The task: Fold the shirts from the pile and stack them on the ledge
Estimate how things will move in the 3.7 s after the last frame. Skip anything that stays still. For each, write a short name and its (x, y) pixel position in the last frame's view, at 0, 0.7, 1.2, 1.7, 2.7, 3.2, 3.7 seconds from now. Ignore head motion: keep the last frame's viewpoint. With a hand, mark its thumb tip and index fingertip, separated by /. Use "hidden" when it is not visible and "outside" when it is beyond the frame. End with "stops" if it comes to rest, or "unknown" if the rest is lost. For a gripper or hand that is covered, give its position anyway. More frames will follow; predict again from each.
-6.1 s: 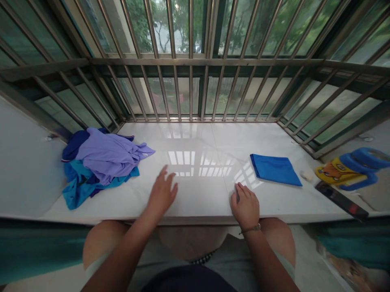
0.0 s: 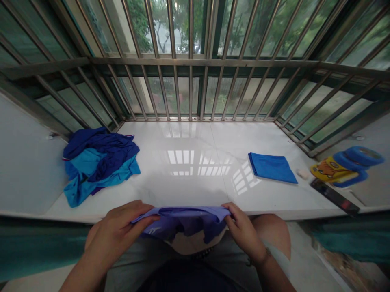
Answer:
lavender printed T-shirt: (186, 219) (198, 219) (197, 184) (202, 181) (193, 195) (194, 195) (194, 198)
left hand: (155, 219)/(154, 211) (121, 210)/(128, 205) (160, 131)/(159, 122) (165, 207)/(169, 204) (140, 189)/(143, 186) (156, 171)/(156, 169) (142, 172)/(141, 175)
right hand: (225, 215)/(218, 211) (268, 216)/(262, 215) (238, 130)/(238, 125) (235, 201)/(233, 195) (249, 208)/(249, 209) (226, 182)/(229, 180) (249, 182)/(250, 188)

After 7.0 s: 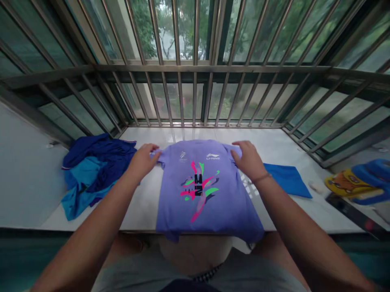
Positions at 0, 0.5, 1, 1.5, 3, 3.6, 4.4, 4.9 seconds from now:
lavender printed T-shirt: (201, 188) (202, 187) (201, 191) (200, 200) (198, 209) (198, 206) (200, 212) (198, 197)
left hand: (160, 152)/(158, 150) (164, 244)/(160, 235) (158, 243)/(156, 249) (154, 244)/(150, 249) (139, 288)/(140, 261) (133, 266)/(132, 259) (110, 285)/(123, 264) (151, 253)/(157, 239)
right hand: (232, 151)/(231, 145) (255, 237)/(259, 237) (245, 241)/(244, 242) (248, 252)/(240, 245) (273, 275)/(261, 255) (282, 273)/(273, 260) outside/(281, 273) (245, 243)/(239, 231)

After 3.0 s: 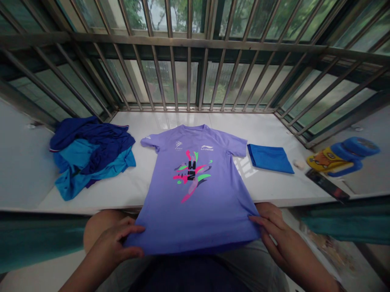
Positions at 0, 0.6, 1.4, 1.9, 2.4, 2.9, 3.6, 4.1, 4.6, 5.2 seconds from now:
lavender printed T-shirt: (194, 185) (194, 182) (196, 188) (194, 176) (194, 172) (194, 172) (196, 174) (196, 169) (197, 177) (201, 173)
left hand: (142, 250)/(141, 230) (135, 234)/(134, 229) (115, 250)/(126, 234) (151, 224)/(156, 213) (176, 169)/(174, 158) (166, 137)/(166, 136) (178, 130)/(174, 132) (179, 123)/(178, 120) (194, 139)/(194, 132) (217, 143)/(217, 135)
right hand: (257, 231)/(249, 218) (264, 228)/(258, 220) (275, 248)/(264, 232) (236, 211)/(231, 203) (219, 169)/(222, 159) (219, 146)/(222, 146) (211, 133)/(214, 132) (207, 127)/(210, 128) (235, 143)/(236, 141) (240, 139)/(242, 138)

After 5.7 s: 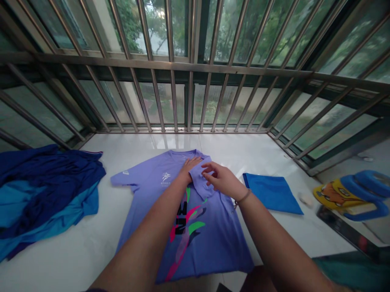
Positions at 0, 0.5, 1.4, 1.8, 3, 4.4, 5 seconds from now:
left hand: (203, 170)/(203, 161) (202, 165)/(200, 171) (205, 176)/(204, 182) (208, 177)/(208, 181) (203, 154)/(197, 156) (205, 159)/(205, 153) (200, 159)/(202, 154)
right hand: (204, 175)/(201, 168) (221, 194)/(225, 183) (226, 192)/(224, 184) (211, 196)/(216, 183) (240, 171)/(237, 173) (246, 169)/(243, 173) (232, 172)/(230, 171)

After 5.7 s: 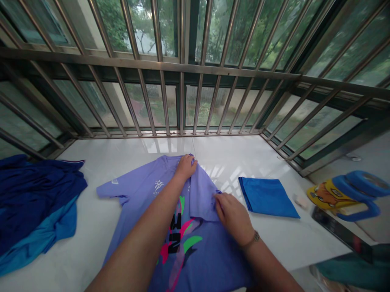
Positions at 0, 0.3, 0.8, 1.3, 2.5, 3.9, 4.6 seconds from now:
left hand: (196, 161)/(196, 159) (197, 163)/(196, 160) (196, 163)/(198, 160) (196, 163)/(197, 164) (179, 166)/(185, 161) (105, 206)/(96, 199) (112, 185)/(102, 188)
right hand: (216, 202)/(212, 199) (223, 192)/(222, 194) (205, 199)/(208, 184) (201, 190)/(207, 178) (188, 170)/(192, 160) stops

